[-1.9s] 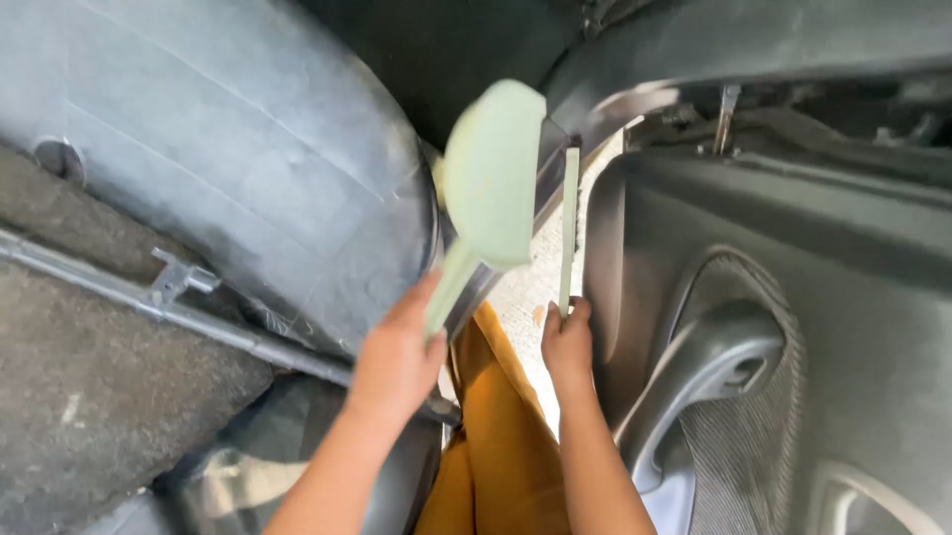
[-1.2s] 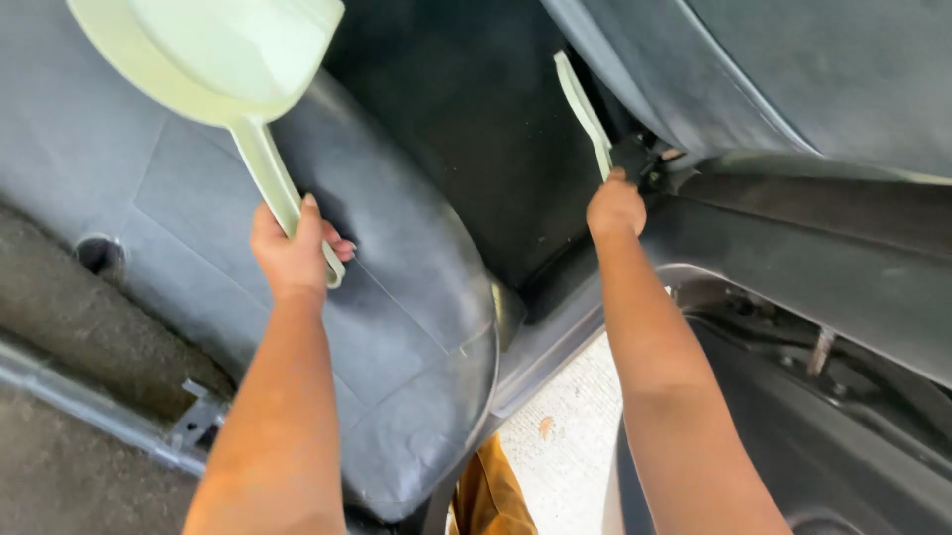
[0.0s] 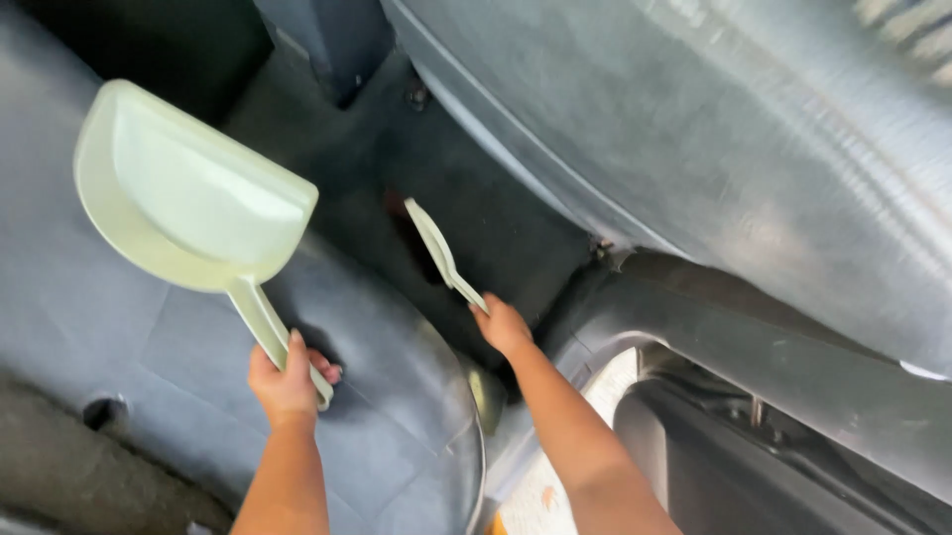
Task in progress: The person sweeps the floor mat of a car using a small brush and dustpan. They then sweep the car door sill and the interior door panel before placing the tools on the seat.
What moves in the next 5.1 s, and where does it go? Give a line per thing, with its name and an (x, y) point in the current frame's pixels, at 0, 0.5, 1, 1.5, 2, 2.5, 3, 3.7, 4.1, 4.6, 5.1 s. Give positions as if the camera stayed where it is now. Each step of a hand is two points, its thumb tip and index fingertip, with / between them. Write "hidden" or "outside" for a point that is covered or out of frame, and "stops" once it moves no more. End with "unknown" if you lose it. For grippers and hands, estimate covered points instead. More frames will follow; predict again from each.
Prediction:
pale green dustpan: (201, 201) (194, 199) (191, 196) (187, 195) (186, 199) (189, 192) (199, 196) (205, 207) (227, 229) (232, 245) (232, 242)
pale green hand brush with dark bristles: (437, 256) (473, 276) (450, 267) (464, 281) (466, 281) (473, 261) (461, 271) (482, 257) (459, 260) (464, 276) (472, 269)
right hand: (472, 307)/(480, 304) (499, 327)/(506, 323) (480, 311)/(487, 309) (488, 341)/(495, 333) (499, 344)/(503, 334) (490, 317)/(497, 324) (502, 317)/(512, 319) (508, 314)/(518, 314) (492, 311)/(500, 311) (495, 329)/(502, 328) (508, 319)/(514, 320)

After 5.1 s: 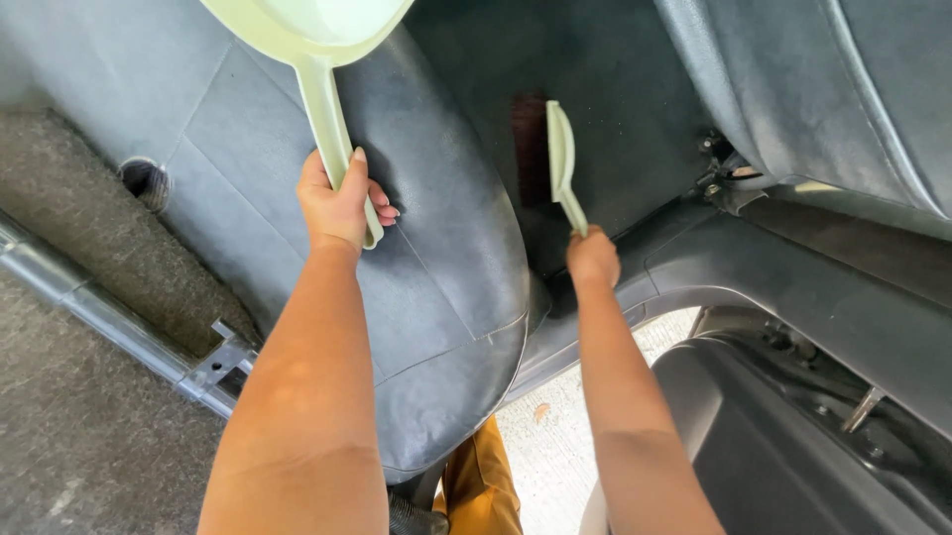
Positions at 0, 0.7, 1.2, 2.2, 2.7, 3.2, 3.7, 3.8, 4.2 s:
pale green dustpan: (309, 21) (312, 26) (308, 24) (300, 16) (294, 14) (295, 10) (298, 15) (294, 18) (291, 10)
pale green hand brush with dark bristles: (556, 163) (523, 166) (551, 132) (599, 176) (541, 117) (497, 109) (588, 158) (538, 138) (595, 157)
right hand: (577, 232)/(581, 236) (547, 244)/(555, 246) (555, 215)/(560, 218) (587, 245)/(594, 252) (542, 191)/(550, 195) (508, 188)/(517, 194) (572, 244)/(579, 250) (540, 223)/(550, 229) (582, 230)/(591, 235)

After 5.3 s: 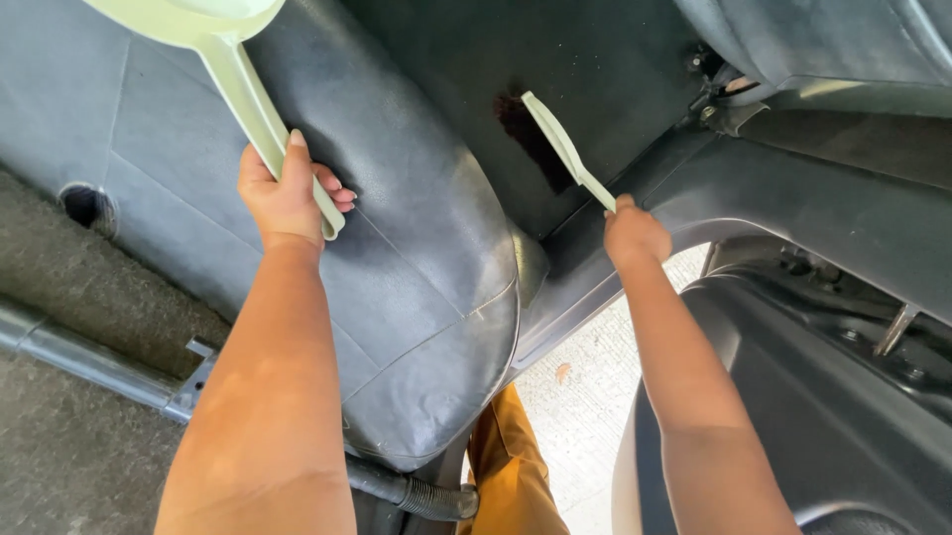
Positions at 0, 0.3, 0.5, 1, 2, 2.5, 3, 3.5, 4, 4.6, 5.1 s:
pale green dustpan: (198, 18) (197, 16) (200, 25) (199, 24) (196, 12) (205, 23) (192, 18) outside outside outside outside
pale green hand brush with dark bristles: (558, 149) (540, 191) (595, 164) (588, 172) (645, 144) (614, 191) (573, 185) (600, 185) (604, 184) (606, 198) (609, 177)
right hand: (611, 212)/(621, 215) (595, 249)/(600, 253) (648, 230)/(664, 230) (654, 226)/(663, 218) (606, 242)/(636, 236) (570, 275)/(576, 275) (535, 259)/(541, 262) (556, 257)/(557, 263) (557, 256)/(559, 260) (562, 270)/(565, 267) (559, 252)/(567, 250)

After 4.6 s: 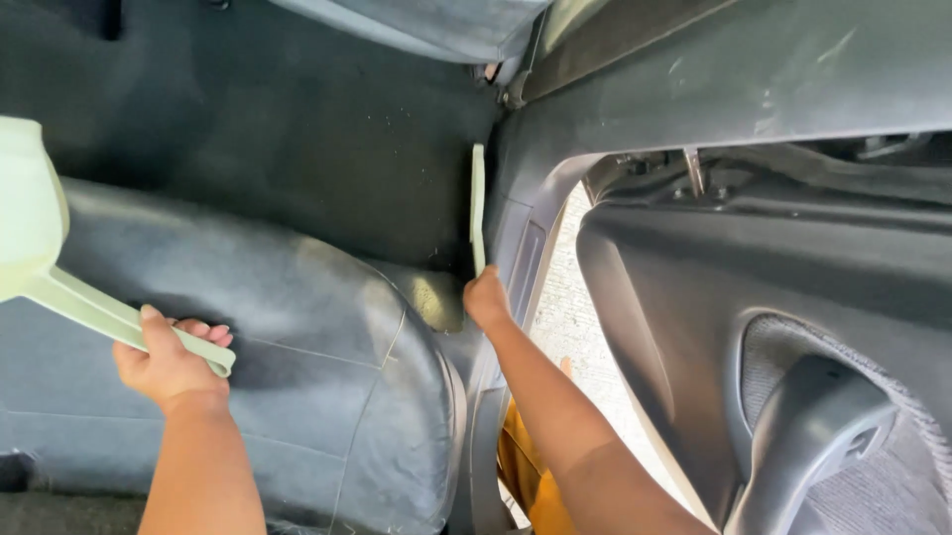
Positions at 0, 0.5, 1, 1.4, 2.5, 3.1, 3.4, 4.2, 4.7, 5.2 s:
pale green dustpan: (27, 220) (32, 222) (17, 217) outside (62, 273) (66, 277) (71, 278) (74, 278) (75, 273) (63, 277)
pale green hand brush with dark bristles: (476, 205) (465, 189) (461, 182) (447, 154) (307, 189) (386, 168) (304, 177) (319, 170) (360, 228) (424, 249)
left hand: (147, 312)/(157, 321) (145, 314)/(155, 325) (145, 307)/(146, 317) (170, 308)/(169, 318) (271, 361)/(230, 377) (276, 359)/(227, 368) (275, 361)/(232, 369) (277, 359)/(232, 367) (280, 357)/(232, 365) (273, 359)/(227, 367)
right hand: (479, 281)/(483, 278) (466, 269)/(474, 263) (466, 263)/(470, 262) (457, 236)/(479, 229) (379, 232)/(388, 234) (429, 227)/(445, 226) (364, 222)/(380, 222) (373, 219)/(384, 218) (422, 273)/(432, 267) (486, 287)/(491, 284)

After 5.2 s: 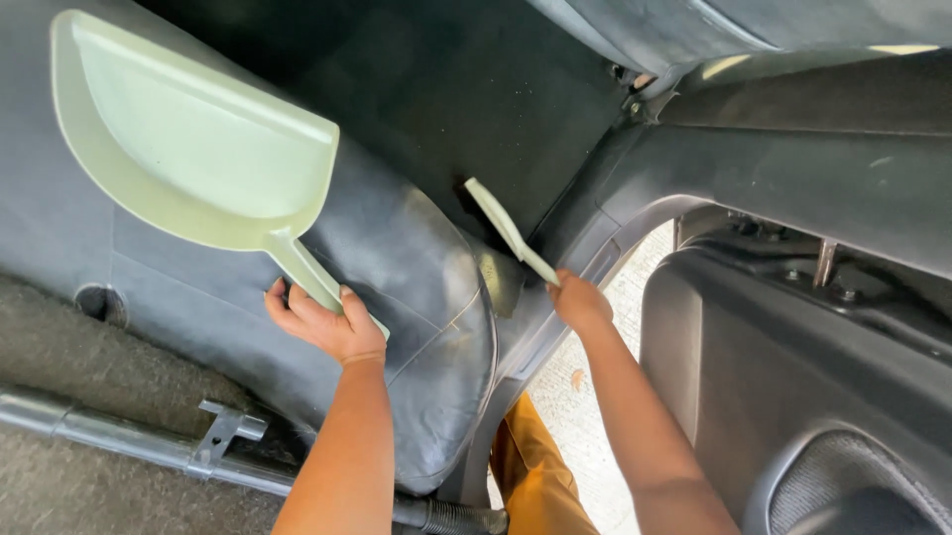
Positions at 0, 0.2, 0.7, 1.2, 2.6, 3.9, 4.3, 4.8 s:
pale green dustpan: (196, 147) (196, 147) (209, 152) (228, 146) (221, 153) (224, 153) (226, 154) (221, 165)
pale green hand brush with dark bristles: (504, 229) (527, 209) (523, 212) (497, 151) (532, 133) (524, 114) (449, 129) (407, 154)
right hand: (551, 287)/(554, 284) (569, 267)/(578, 265) (571, 272)/(580, 267) (556, 205)/(566, 197) (593, 172)/(589, 161) (594, 145)/(581, 133) (516, 158)/(506, 150) (468, 203)/(465, 187)

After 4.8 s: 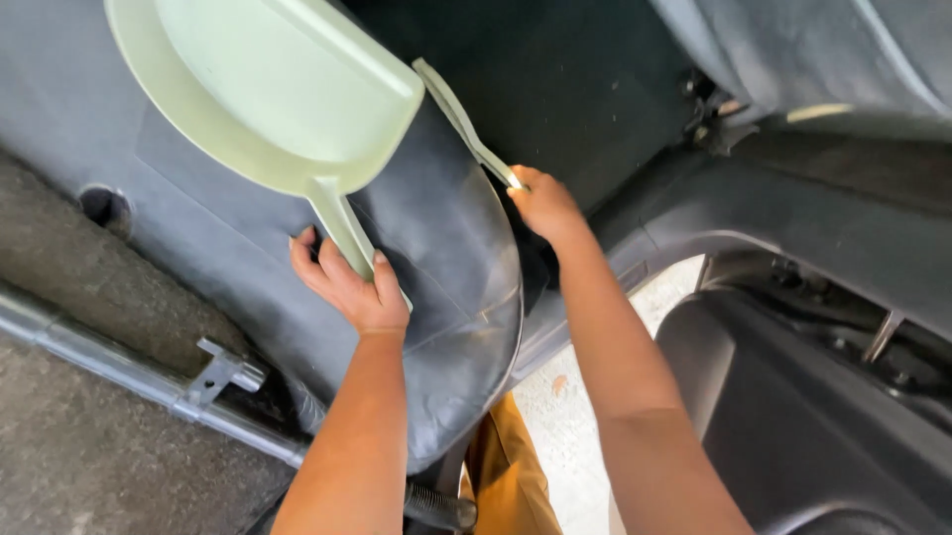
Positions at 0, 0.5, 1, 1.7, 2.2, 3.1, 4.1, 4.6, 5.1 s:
pale green dustpan: (271, 86) (456, 26) (538, 66) (532, 67) (529, 65) stops
pale green hand brush with dark bristles: (460, 122) (525, 168) (575, 189) (573, 176) (569, 194) (542, 132) (538, 123) (546, 130) (555, 118)
left hand: (381, 255)/(340, 237) (346, 152)/(336, 99) (466, 119)/(477, 88) (430, 84)/(423, 99) (435, 108)/(429, 107) (422, 101)/(436, 111) (436, 95)/(418, 85) (433, 97)/(432, 102) (433, 97)/(430, 101)
right hand: (511, 189)/(510, 171) (546, 255)/(551, 235) (571, 292)/(579, 263) (532, 258)/(533, 251) (521, 264)/(530, 268) (510, 217)/(511, 219) (504, 219)/(504, 218) (513, 218)/(521, 219) (524, 211)/(534, 214)

